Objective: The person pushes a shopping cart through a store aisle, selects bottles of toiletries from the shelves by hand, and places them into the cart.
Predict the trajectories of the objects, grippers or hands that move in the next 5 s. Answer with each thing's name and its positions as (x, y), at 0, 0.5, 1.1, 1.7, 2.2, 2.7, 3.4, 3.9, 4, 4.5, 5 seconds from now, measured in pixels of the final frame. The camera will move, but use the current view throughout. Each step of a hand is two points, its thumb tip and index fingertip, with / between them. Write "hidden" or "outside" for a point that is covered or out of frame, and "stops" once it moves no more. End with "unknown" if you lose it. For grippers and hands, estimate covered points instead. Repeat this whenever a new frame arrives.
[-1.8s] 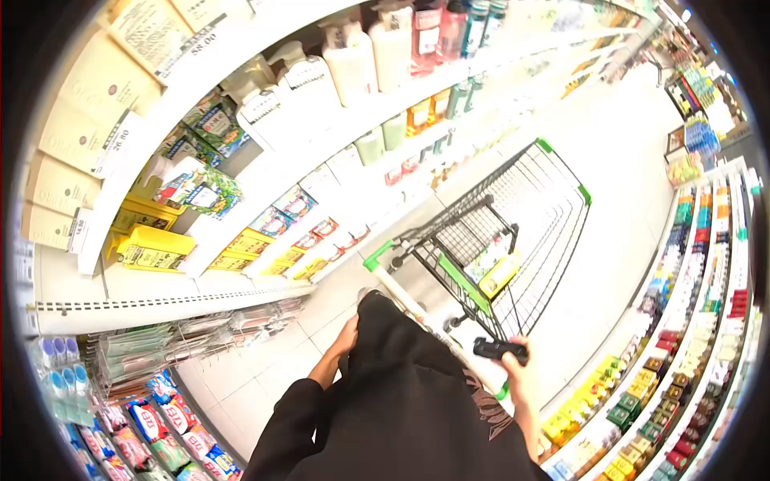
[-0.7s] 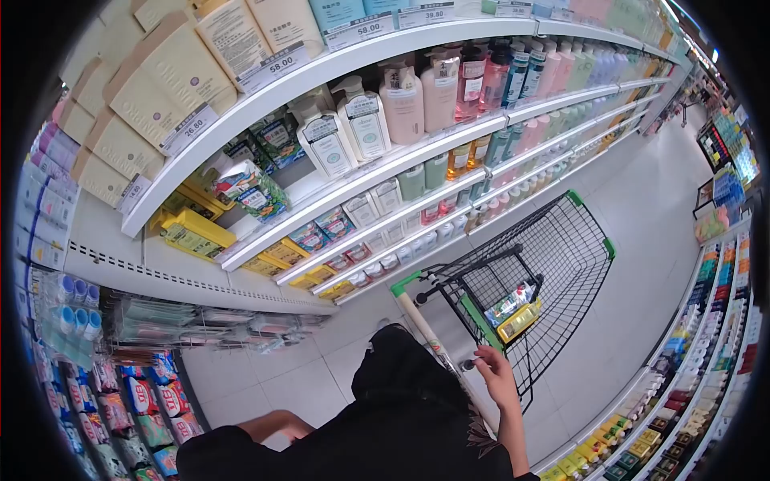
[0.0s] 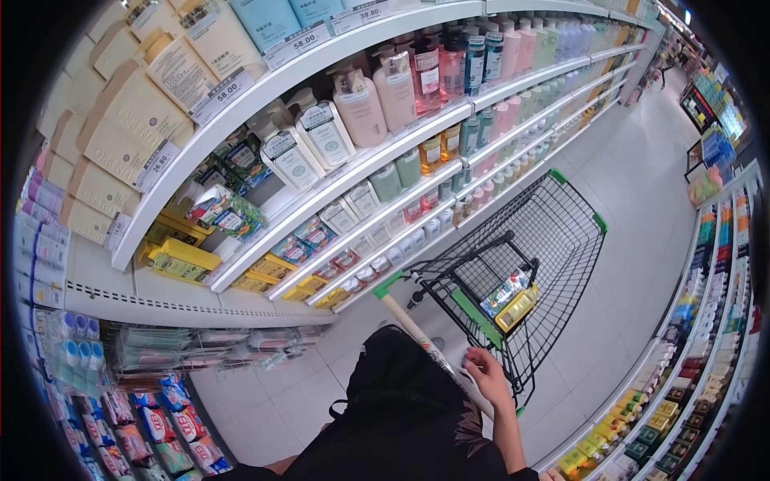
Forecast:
black wire shopping cart with green trim: (513, 272) (513, 272) (513, 272) (513, 272) (519, 280) (520, 273) (495, 251) (503, 235) (510, 230) (530, 212) (576, 196)
left hand: (338, 439)/(342, 428) (339, 439)/(341, 431) (337, 443)/(340, 438) (336, 319)/(334, 314) (421, 305)/(411, 306) (422, 295)/(417, 299) (430, 272)/(433, 255) (444, 267)/(447, 253) (446, 264)/(447, 252) (464, 249)/(462, 240) (490, 230)/(489, 227)
right hand: (466, 365)/(469, 350) (468, 363)/(471, 349) (473, 364)/(476, 352) (471, 334)/(470, 336) (432, 360)/(440, 347) (445, 366)/(454, 363) (447, 337)/(459, 337) (464, 324)/(473, 326) (467, 322)/(475, 323) (482, 312)/(488, 310) (505, 286)/(510, 283)

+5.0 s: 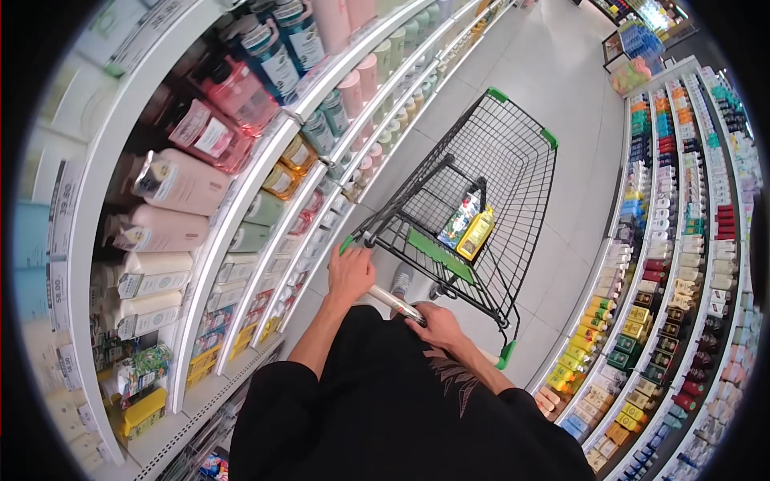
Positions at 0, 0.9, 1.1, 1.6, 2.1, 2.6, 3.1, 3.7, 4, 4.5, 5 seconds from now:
black wire shopping cart with green trim: (472, 207) (475, 194) (474, 195) (479, 184) (481, 174) (481, 171) (480, 185) stops
pale pink bottle with white pump: (183, 183) (183, 183) (183, 183) (183, 183) (184, 201) (187, 190) (201, 228) (309, 298) (281, 281) (290, 282) (285, 287)
left hand: (372, 263)/(370, 256) (384, 265)/(385, 261) (373, 282)/(381, 264) (374, 285)/(388, 262) (371, 282)/(384, 262) (369, 276)/(380, 259) (322, 244)/(341, 236) (249, 295)/(312, 297) (229, 276)/(271, 281) (240, 268)/(278, 268) (245, 263)/(293, 248)
right hand: (409, 322)/(414, 311) (430, 296)/(441, 294) (438, 286)/(441, 282) (187, 193)/(183, 160) (141, 186)/(147, 167) (154, 190)/(158, 165) (152, 245)/(140, 207) (241, 278)/(255, 243) (270, 251)/(271, 231) (262, 369)/(258, 359) (250, 358)/(246, 344)

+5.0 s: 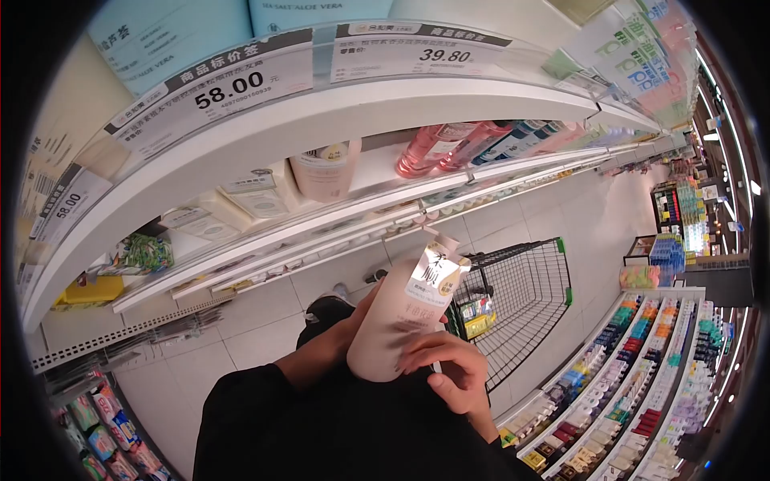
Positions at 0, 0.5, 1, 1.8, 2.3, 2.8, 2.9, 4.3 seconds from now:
pale pink bottle with white pump: (403, 313) (406, 328) (411, 333) (432, 324) (538, 335) (574, 369) (587, 377) (508, 302)
left hand: (394, 272)/(438, 290) (409, 286)/(451, 307) (411, 295)/(447, 347) (406, 290)/(453, 325) (453, 357)/(470, 299) (469, 365)/(493, 356) (479, 367)/(496, 366) (464, 308)/(467, 302)
right hand: (425, 380)/(415, 365) (423, 361)/(431, 319) (459, 411)/(478, 353) (459, 344)/(475, 310) (498, 356)/(461, 322) (516, 378)/(488, 337) (525, 382)/(504, 338) (479, 301)/(477, 312)

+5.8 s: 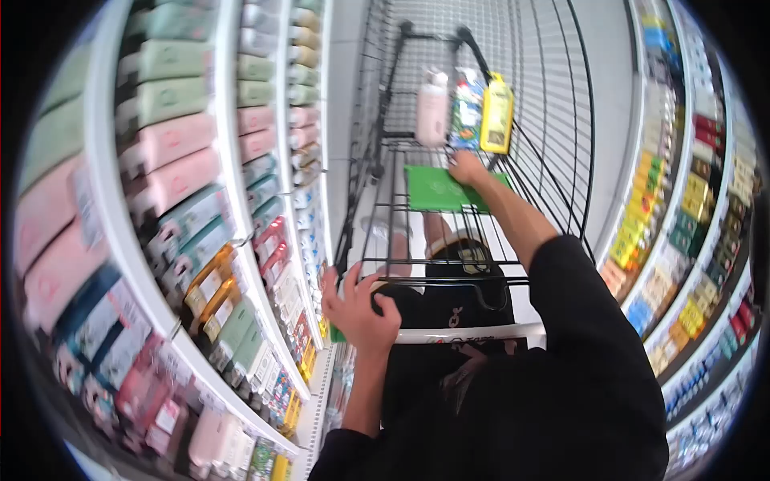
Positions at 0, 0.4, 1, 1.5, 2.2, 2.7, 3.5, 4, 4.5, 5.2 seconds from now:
black wire shopping cart with green trim: (469, 144) (451, 99) (461, 51) (464, 38) (480, 26) (485, 29) (483, 35) (481, 45) stops
clear pink bottle with black pump: (142, 379) (142, 379) (142, 379) (142, 379) (142, 379) (139, 383) (142, 391) (142, 379) (145, 370) (304, 412)
left hand: (377, 298)/(376, 278) (367, 263)/(362, 246) (304, 187)/(300, 182) (240, 313)/(225, 300) (134, 447)/(117, 450) (143, 447)/(123, 444) (158, 453)/(126, 454) (148, 434)/(129, 439) (153, 425)/(140, 425) outside
right hand: (451, 167)/(452, 161) (475, 176)/(474, 164) (432, 274)/(432, 250) (442, 250)/(448, 232) (442, 218)/(444, 199) (440, 216)/(444, 198) (434, 212)/(438, 193) (434, 213)/(438, 194) (432, 213)/(442, 193) (426, 209)/(434, 190)

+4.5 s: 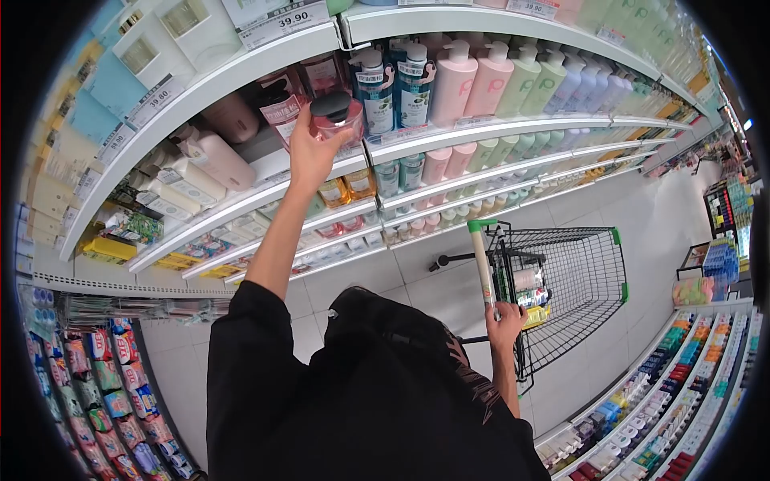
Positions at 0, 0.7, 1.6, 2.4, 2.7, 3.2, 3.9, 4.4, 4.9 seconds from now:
black wire shopping cart with green trim: (549, 292) (550, 290) (548, 296) (546, 310) stops
clear pink bottle with black pump: (337, 123) (424, 276) (414, 292) (438, 306) (438, 311) (459, 292) (438, 310) (433, 306) (420, 302)
left hand: (353, 133)/(330, 106) (418, 233)/(428, 220) (389, 233)/(409, 238) (424, 262)/(433, 247) (436, 288)/(431, 248) (453, 322)/(431, 252) (420, 303)/(453, 286) (409, 310)/(444, 284) (388, 302)/(423, 276)
right hand: (489, 307)/(495, 308) (489, 304)/(494, 305) (484, 333)/(494, 337) (469, 334)/(408, 320) (464, 343)/(414, 316) (442, 344)/(468, 290) (451, 353)/(455, 323) (445, 348)/(447, 317) (426, 341)/(429, 310)

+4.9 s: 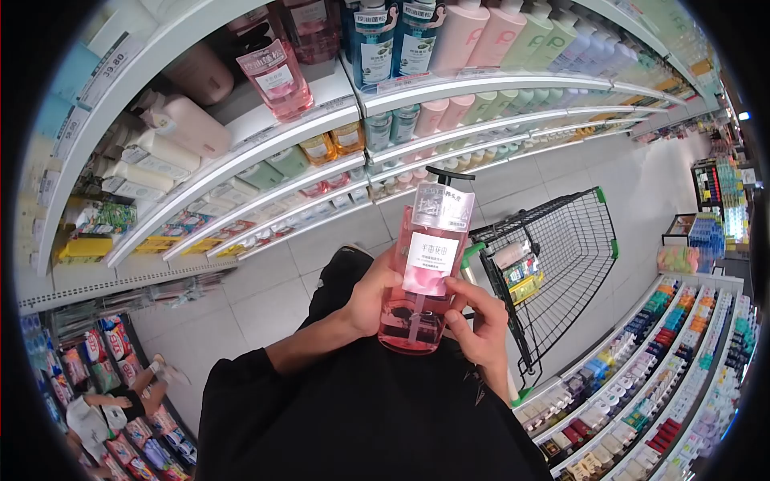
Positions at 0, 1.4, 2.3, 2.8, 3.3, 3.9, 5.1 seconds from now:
clear pink bottle with black pump: (426, 267) (590, 268) (565, 272) (521, 238) (515, 233) (512, 233) (536, 233)
left hand: (403, 276)/(438, 242) (483, 301)/(523, 280) (494, 276)/(502, 253) (485, 276)/(493, 263) (485, 276)/(488, 267) (484, 278)/(487, 270) (500, 268)/(503, 249)
right hand: (445, 315)/(447, 281) (534, 337)/(501, 293) (543, 277)/(531, 278) (498, 241)/(505, 252) (492, 233)/(503, 248) (489, 234)/(499, 245) (513, 292)/(509, 288)

